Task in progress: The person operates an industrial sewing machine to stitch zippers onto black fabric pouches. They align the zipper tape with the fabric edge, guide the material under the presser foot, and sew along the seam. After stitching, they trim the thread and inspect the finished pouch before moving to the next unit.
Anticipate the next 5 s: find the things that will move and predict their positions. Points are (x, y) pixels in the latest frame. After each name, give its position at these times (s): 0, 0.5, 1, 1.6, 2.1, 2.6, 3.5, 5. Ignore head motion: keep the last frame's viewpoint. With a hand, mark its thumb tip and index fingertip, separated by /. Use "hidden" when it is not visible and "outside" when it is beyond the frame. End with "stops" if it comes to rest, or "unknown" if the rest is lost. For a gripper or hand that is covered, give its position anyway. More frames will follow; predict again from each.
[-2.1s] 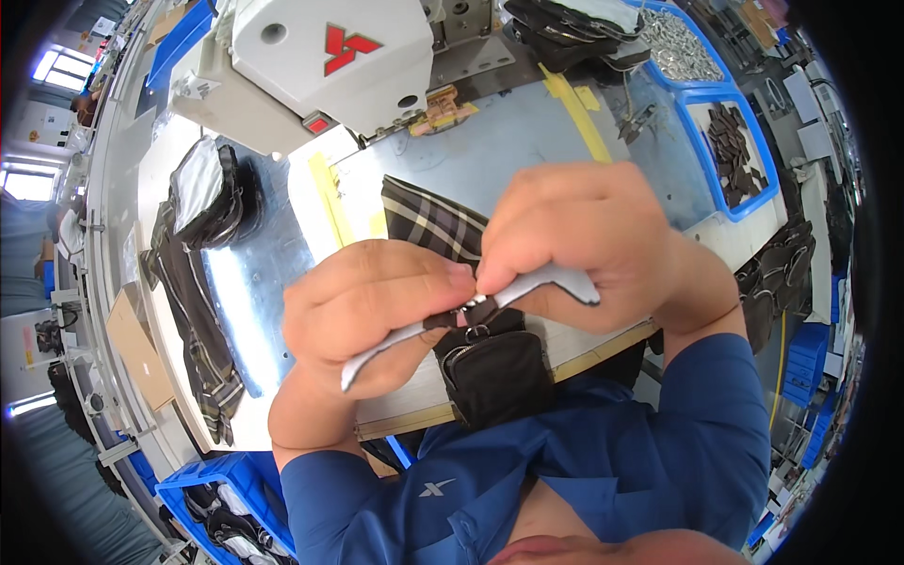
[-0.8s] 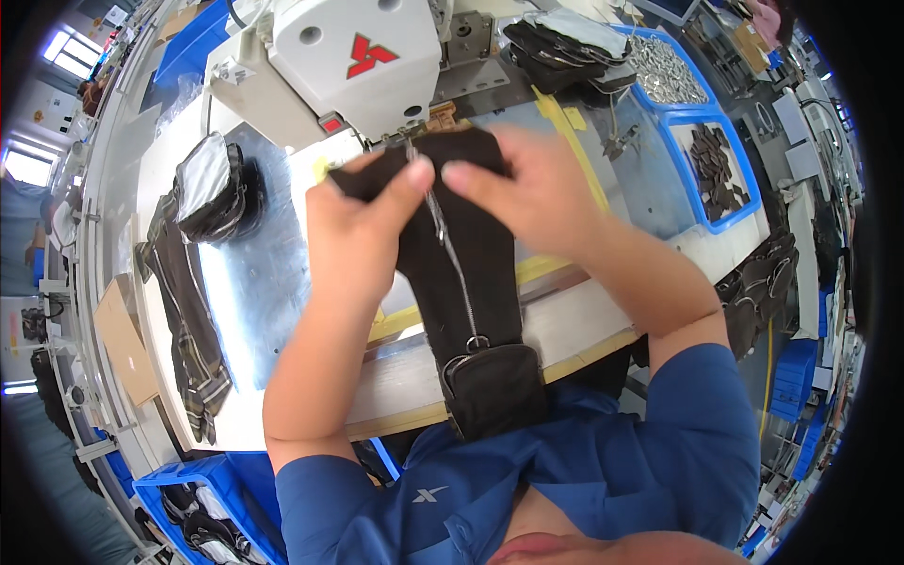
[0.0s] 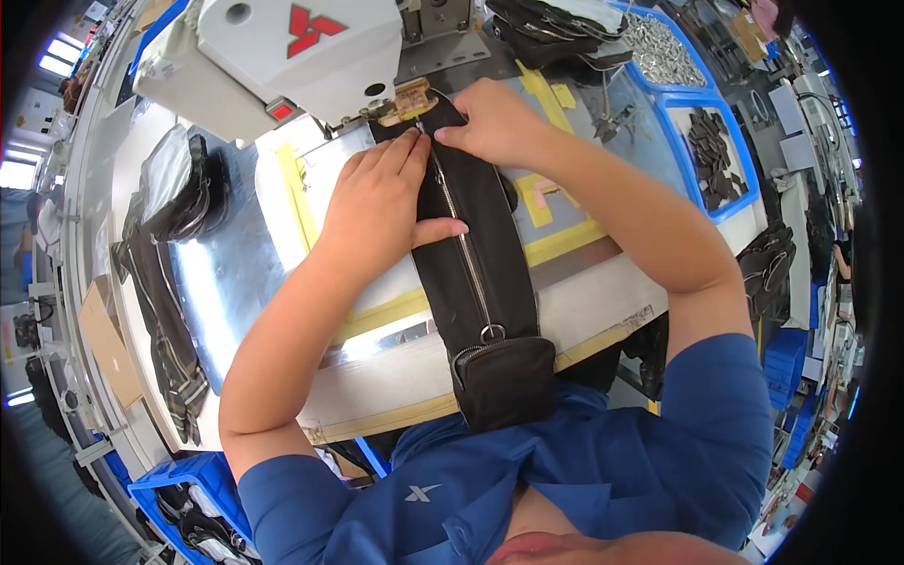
long black zippered fabric panel with attached pouch: (476, 275) (471, 252) (475, 254) (474, 253) (473, 252) (474, 260) (481, 254) (481, 244)
left hand: (454, 229)/(421, 139) (457, 243)/(425, 145) (452, 249)/(424, 143) (452, 248)/(423, 147) (454, 248)/(424, 148) (466, 243)/(433, 142) (454, 257)/(424, 154) (470, 253)/(452, 189)
right hand: (443, 136)/(462, 127) (446, 199)/(440, 157) (450, 208)/(439, 155) (450, 210)/(438, 158) (463, 197)/(447, 156) (600, 88)/(605, 68) (697, 113)/(709, 118) (435, 135)/(439, 127)

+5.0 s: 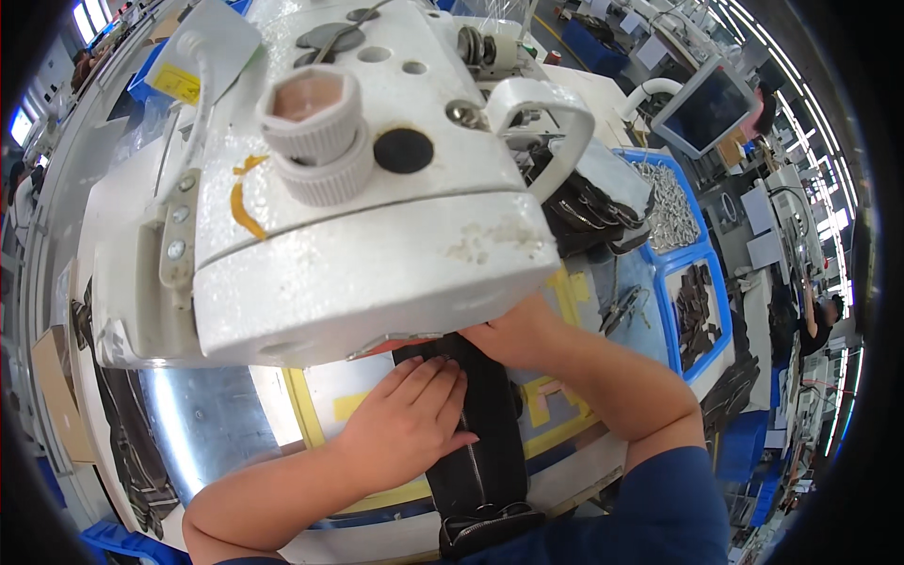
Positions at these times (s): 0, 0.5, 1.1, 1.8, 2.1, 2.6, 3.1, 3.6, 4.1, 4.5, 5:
long black zippered fabric panel with attached pouch: (483, 438) (485, 444) (475, 438) (468, 438) (442, 443) (440, 446) (441, 446) (442, 446) (460, 417) (465, 418) (475, 433)
small metal ring: hidden hidden hidden hidden hidden hidden hidden hidden hidden (646, 209) (556, 290)
left hand: (468, 440)/(458, 379) (471, 440)/(459, 381) (455, 420)/(433, 351) (444, 425)/(427, 343) (428, 418)/(403, 338) (427, 422)/(393, 349) (422, 424)/(392, 347) (419, 426)/(389, 347) (435, 419)/(417, 344) (437, 417)/(426, 365) (448, 417)/(441, 366)
right hand: (448, 317)/(451, 305) (457, 354)/(445, 331) (459, 351)/(445, 331) (466, 358)/(458, 346) (439, 355)/(429, 342) (432, 354)/(417, 334) (441, 353)/(418, 334) (441, 356)/(414, 337) (572, 298)/(565, 275) (648, 214)/(650, 207) (574, 295)/(567, 281)

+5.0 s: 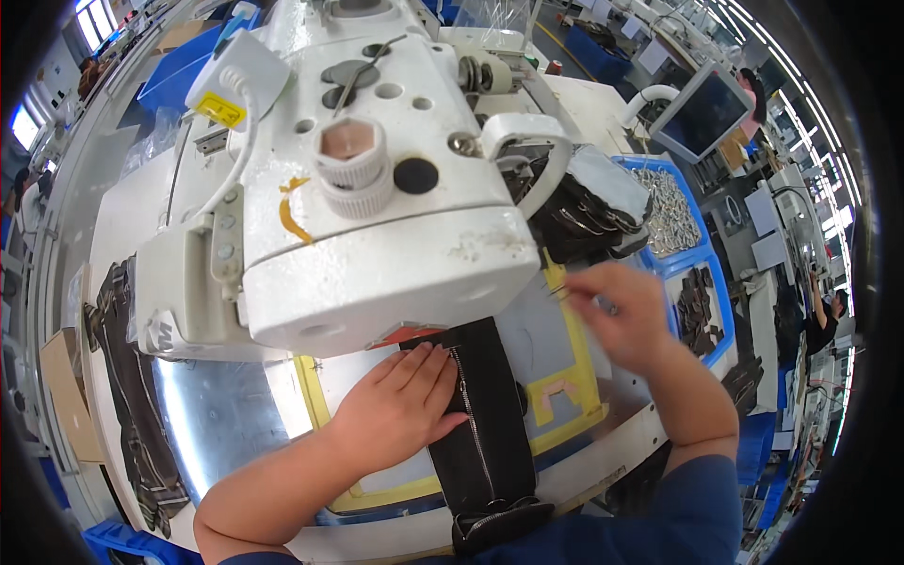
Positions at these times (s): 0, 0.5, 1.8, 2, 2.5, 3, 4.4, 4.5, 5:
long black zippered fabric panel with attached pouch: (482, 431) (482, 437) (480, 448) (480, 446) (475, 437) (449, 439) (450, 450) (453, 453) (458, 458)
left hand: (456, 415)/(450, 366) (460, 416)/(447, 352) (463, 415)/(452, 346) (464, 414)/(453, 353) (457, 406)/(439, 343) (429, 392)/(409, 347) (436, 427)/(401, 340) (443, 441)/(402, 341) (449, 456)/(396, 342)
right hand: (576, 297)/(569, 284) (472, 351)/(463, 341) (477, 356)/(463, 336) (477, 357)/(465, 335) (472, 347)/(465, 332) (442, 345)/(438, 331) (427, 397)/(430, 328) stops

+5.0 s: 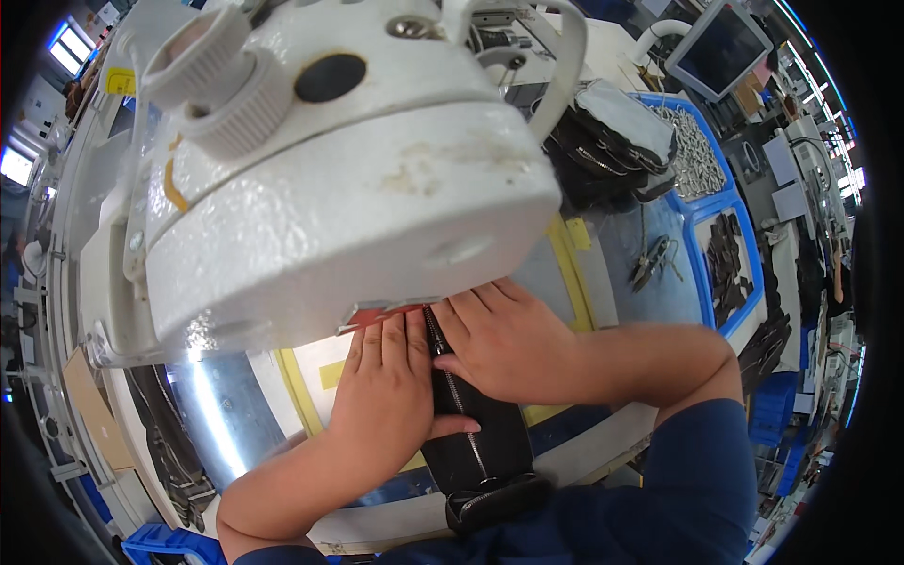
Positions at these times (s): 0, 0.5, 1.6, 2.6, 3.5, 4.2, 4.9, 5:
long black zippered fabric panel with attached pouch: (480, 431) (479, 430) (474, 429) (468, 397) (466, 430) stops
black zippered pouch with white lining: (621, 124) (621, 124) (621, 124) (621, 124) (510, 490) (456, 408) (459, 429) (458, 427)
left hand: (471, 428)/(405, 309) (466, 419)/(406, 304) (462, 413)/(403, 305) (453, 401)/(404, 289) (436, 440)/(436, 318) (402, 368)/(405, 354) (406, 378)/(402, 369) (405, 383)/(396, 371)
right hand: (445, 361)/(439, 288) (441, 355)/(435, 283) (439, 360)/(435, 286) (488, 355)/(497, 345) (511, 452)/(519, 441) (460, 368)/(452, 353) (460, 375)/(455, 358) (464, 375)/(458, 359)

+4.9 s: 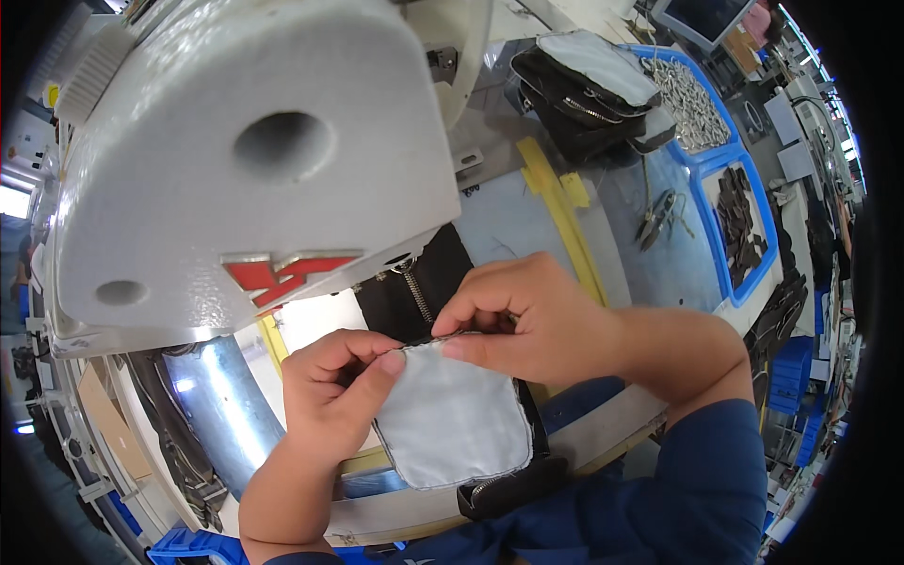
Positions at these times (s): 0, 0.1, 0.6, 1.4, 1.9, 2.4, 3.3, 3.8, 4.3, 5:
black zippered pouch with white lining: (452, 412) (450, 410) (425, 366) (456, 408) (448, 398) (429, 334) (404, 328) (413, 325) (421, 324) (432, 326)
left hand: (397, 359)/(392, 349) (396, 364)/(385, 352) (382, 420)/(352, 440) (393, 354)/(390, 354) (395, 348)/(390, 350) (364, 279)/(356, 264) (348, 270)/(339, 252) (352, 265)/(349, 252) (357, 269)/(346, 252) (346, 280)/(344, 249)
right hand: (453, 352)/(446, 334) (457, 352)/(449, 334) (510, 392)/(506, 384) (451, 339)/(451, 327) (442, 326)/(451, 319) (418, 247)/(439, 240) (418, 237)/(425, 228) (420, 239)/(432, 230) (427, 235)/(450, 230) (433, 233)/(453, 226)

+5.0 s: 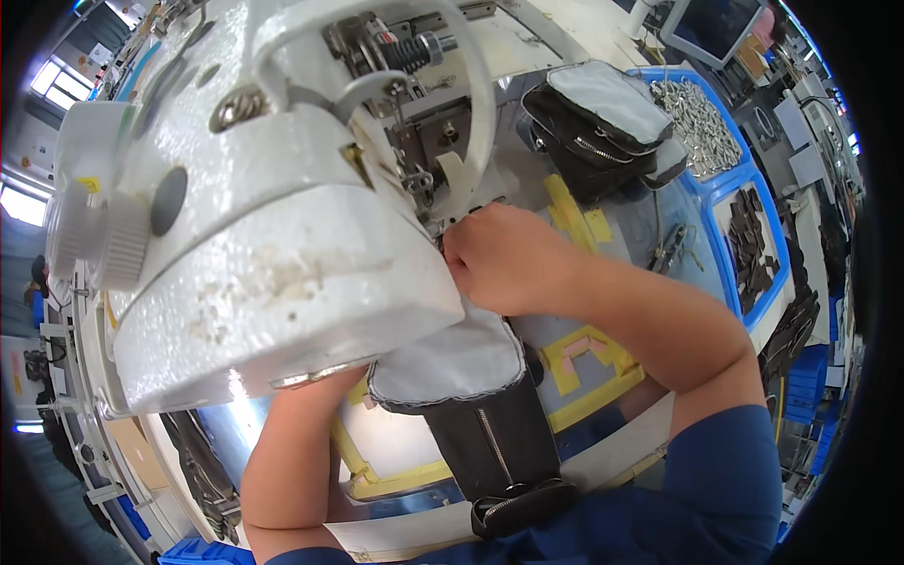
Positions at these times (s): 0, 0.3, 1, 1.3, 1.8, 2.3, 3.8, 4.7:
long black zippered fabric panel with attached pouch: (487, 431) (487, 431) (487, 431) (489, 440) (475, 446) (472, 451) (474, 455) (494, 436)
black zippered pouch with white lining: (449, 360) (453, 345) (455, 342) (464, 355) (449, 358) (444, 352) (445, 353) (466, 342)
left hand: (367, 314)/(365, 285) (386, 302)/(383, 272) (416, 421)/(393, 372) (452, 418)/(447, 356) (441, 419)/(436, 352) (440, 422)/(426, 357) (450, 422)/(426, 356) (462, 423)/(452, 361)
right hand: (450, 274)/(470, 265) (456, 275)/(480, 267) (456, 279)/(471, 273) (457, 274)/(475, 269) (441, 274)/(459, 272) (443, 276)/(456, 272) (443, 270)/(450, 262) (467, 264)/(472, 257)

